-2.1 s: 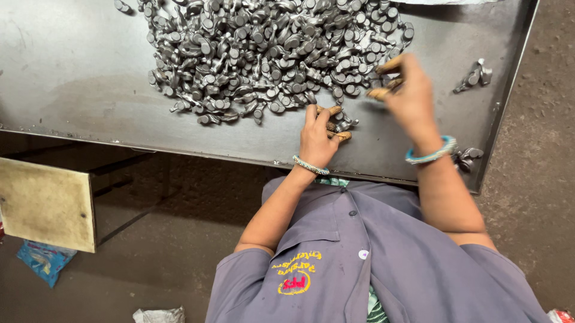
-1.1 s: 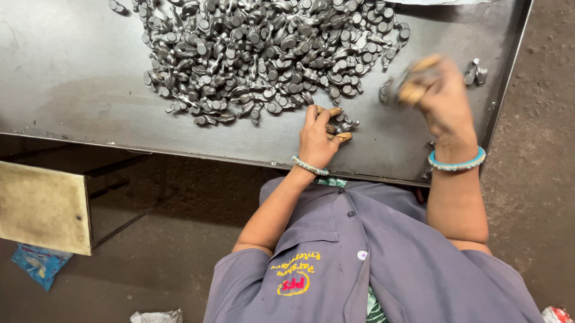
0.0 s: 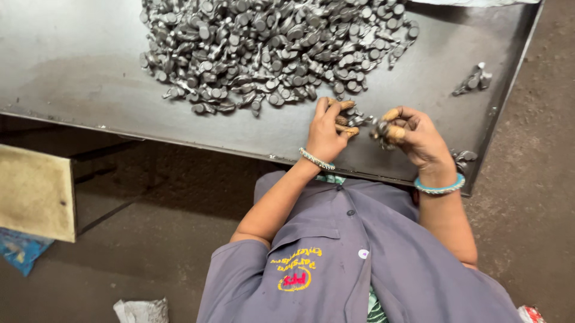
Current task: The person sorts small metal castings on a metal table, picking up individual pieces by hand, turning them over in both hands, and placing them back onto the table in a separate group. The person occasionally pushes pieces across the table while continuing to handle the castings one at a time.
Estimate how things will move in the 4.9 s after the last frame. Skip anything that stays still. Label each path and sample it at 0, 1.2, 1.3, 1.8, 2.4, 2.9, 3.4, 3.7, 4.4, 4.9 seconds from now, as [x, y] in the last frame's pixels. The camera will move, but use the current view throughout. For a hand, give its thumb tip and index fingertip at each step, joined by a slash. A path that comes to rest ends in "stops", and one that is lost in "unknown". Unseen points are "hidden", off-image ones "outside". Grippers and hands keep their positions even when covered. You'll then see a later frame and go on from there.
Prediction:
small metal casting: [358, 120] [361, 131] [386, 102] hidden hidden hidden hidden hidden hidden hidden
small metal casting: hidden [353, 111] [353, 111] [351, 113] [363, 121] hidden hidden hidden hidden hidden
small metal casting: hidden hidden hidden hidden hidden hidden [371, 112] [377, 112] [392, 118] [397, 99]
left hand: [350, 130]/[350, 105] [350, 136]/[349, 119] [348, 133]/[339, 113] [340, 127]/[330, 102] [351, 122]/[351, 116] [336, 104]/[337, 64] [340, 128]/[340, 104] [336, 131]/[333, 108] [329, 126]/[324, 102] [333, 128]/[329, 100]
right hand: [388, 131]/[384, 121] [377, 123]/[378, 112] [396, 96]/[401, 84] [353, 115]/[356, 105] [372, 115]/[371, 114] [366, 83]/[370, 63] [366, 125]/[378, 108] [378, 120]/[374, 101] [401, 117]/[399, 107] [392, 114]/[398, 94]

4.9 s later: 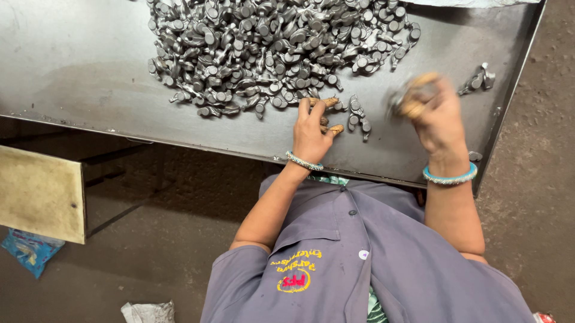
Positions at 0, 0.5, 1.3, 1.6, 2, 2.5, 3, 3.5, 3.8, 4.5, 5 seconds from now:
small metal casting: [355, 105] [355, 105] [355, 105] [355, 105] [367, 123] [369, 135] hidden hidden hidden hidden hidden
small metal casting: [353, 121] [353, 121] [353, 121] [353, 121] [353, 121] [353, 121] [342, 130] [364, 120] [366, 127] hidden hidden
small metal casting: [340, 106] [340, 106] [340, 106] [340, 106] [340, 106] [340, 106] [340, 106] [340, 106] [340, 106] [343, 104] [347, 122]
left hand: [337, 130]/[332, 103] [335, 125]/[333, 100] [348, 129]/[344, 120] [336, 120]/[331, 101] [337, 118]/[334, 100] [337, 117]/[333, 99] [320, 113]/[322, 96] [360, 134]/[352, 114] [354, 124]/[352, 119] [330, 110]/[332, 101] [342, 123]/[337, 114]
right hand: [396, 116]/[401, 96] [372, 128]/[381, 110] [377, 133]/[378, 127] [374, 107]/[368, 85] [375, 129]/[379, 113] [378, 137]/[374, 127] [341, 142]/[341, 123] [380, 119]/[385, 109] [377, 123]/[373, 115] [361, 77]/[362, 51] [369, 127]/[370, 108]

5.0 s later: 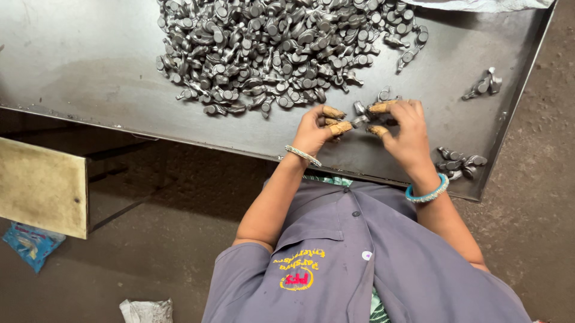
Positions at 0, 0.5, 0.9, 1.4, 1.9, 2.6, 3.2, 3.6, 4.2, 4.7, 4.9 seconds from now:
small metal casting: [352, 124] [354, 139] hidden hidden hidden hidden hidden hidden hidden hidden hidden
small metal casting: [373, 111] [372, 111] [362, 109] [376, 121] [374, 136] hidden hidden hidden hidden hidden hidden
small metal casting: [359, 109] [359, 109] [359, 109] [359, 109] [359, 109] [359, 112] [366, 123] [400, 120] hidden hidden hidden
small metal casting: [385, 95] [383, 96] [383, 96] [383, 96] [383, 96] [371, 121] [367, 121] [364, 120] [380, 120] [367, 128] [387, 134]
small metal casting: hidden [393, 102] [393, 102] [393, 102] [393, 102] [381, 115] [374, 123] [369, 128] stops
left hand: [346, 124]/[342, 115] [348, 126]/[347, 125] [337, 111]/[333, 106] [362, 133]/[359, 116] [362, 135]/[354, 123] [351, 123]/[342, 97] [351, 121]/[354, 106] [353, 124]/[345, 103] [358, 122]/[348, 101] [358, 128]/[357, 113] [355, 129]/[347, 115]
right hand: [373, 129]/[375, 110] [368, 140]/[371, 133] [353, 116]/[363, 99] [386, 125]/[394, 109] [381, 132]/[385, 127] [374, 131]/[381, 112] [380, 120]/[376, 114] [393, 118]/[397, 113] [384, 120]/[385, 107] [374, 128]/[372, 122] [385, 121]/[383, 118]

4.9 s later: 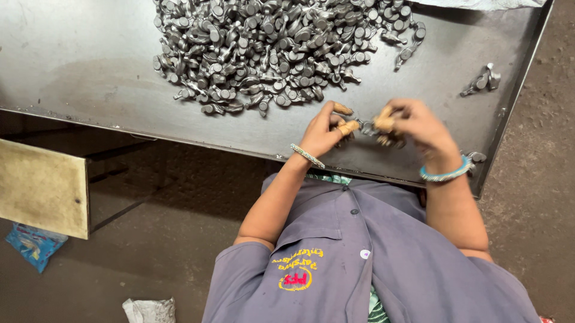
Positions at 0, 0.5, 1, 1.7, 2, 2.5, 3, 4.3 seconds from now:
small metal casting: [367, 128] [363, 125] [384, 120] hidden hidden hidden hidden hidden
small metal casting: hidden hidden hidden hidden hidden [391, 114] [377, 136] hidden
left hand: [354, 127]/[345, 113] [345, 114]/[339, 100] [305, 110]/[285, 81] [293, 119]/[275, 75] [318, 128]/[307, 87] [353, 130]/[348, 90] [335, 124]/[324, 97] [373, 133]/[369, 108]
right hand: [384, 119]/[382, 116] [363, 131]/[375, 118] [399, 114]/[384, 110] [324, 77]/[312, 60] [345, 92]/[338, 79] [393, 117]/[406, 101] [384, 135]/[379, 127] [393, 119]/[391, 96]

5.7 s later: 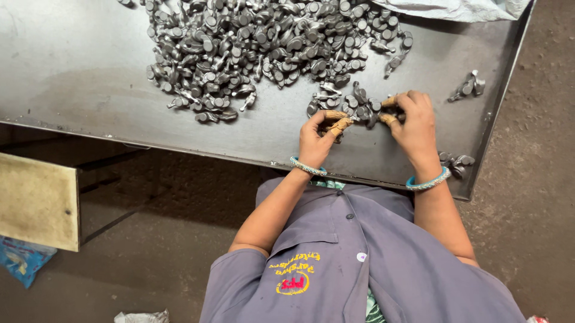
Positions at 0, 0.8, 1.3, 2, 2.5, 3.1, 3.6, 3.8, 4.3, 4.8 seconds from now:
small metal casting: [390, 111] [399, 97] hidden hidden hidden hidden hidden hidden hidden hidden
small metal casting: [372, 118] [372, 118] [375, 130] [394, 128] [406, 103] hidden hidden hidden hidden hidden
small metal casting: hidden hidden [365, 130] [365, 130] [365, 130] [390, 124] [374, 142] hidden hidden hidden
small metal casting: hidden hidden [365, 111] [365, 111] [365, 111] [365, 111] [365, 111] [365, 111] [370, 117] [390, 123]
left hand: [340, 125]/[342, 116] [341, 124]/[342, 118] [341, 124]/[340, 118] [342, 124]/[344, 117] [338, 124]/[339, 117] [339, 124]/[340, 118] [337, 128]/[331, 111] stops
right hand: [385, 118]/[388, 103] [402, 105]/[405, 86] [376, 141]/[377, 117] [404, 130]/[390, 124] [399, 102]/[414, 88] [388, 126]/[399, 114] [379, 142]/[378, 126] [393, 101]/[403, 76] [367, 127]/[379, 119] [396, 124]/[389, 111]

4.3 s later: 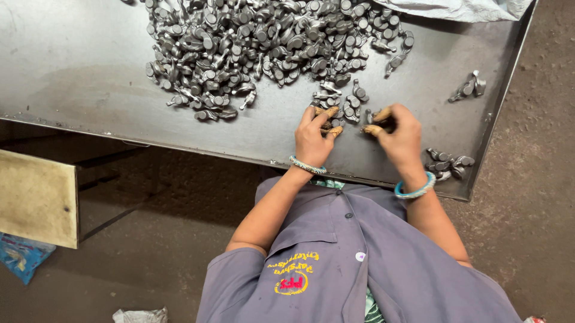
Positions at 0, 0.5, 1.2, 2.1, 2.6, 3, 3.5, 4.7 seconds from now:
small metal casting: [370, 117] [390, 123] [382, 118] hidden hidden hidden hidden hidden
small metal casting: [359, 92] [359, 92] [359, 92] [374, 108] [386, 115] hidden hidden hidden
small metal casting: hidden hidden hidden [353, 103] [353, 103] [353, 103] [373, 124] hidden
small metal casting: hidden hidden hidden [352, 114] [352, 114] [352, 114] [352, 114] [359, 125]
left hand: [335, 131]/[335, 109] [336, 130]/[333, 111] [334, 130]/[330, 114] [335, 131]/[332, 112] [338, 131]/[333, 112] [327, 128]/[307, 94] [333, 130]/[313, 96] [326, 128]/[314, 105]
right hand: [367, 127]/[379, 118] [396, 124]/[389, 111] [387, 124]/[386, 106] [371, 117]/[377, 104] [393, 114]/[383, 103] [369, 101]/[372, 76] [372, 129]/[380, 112] [365, 129]/[368, 112]

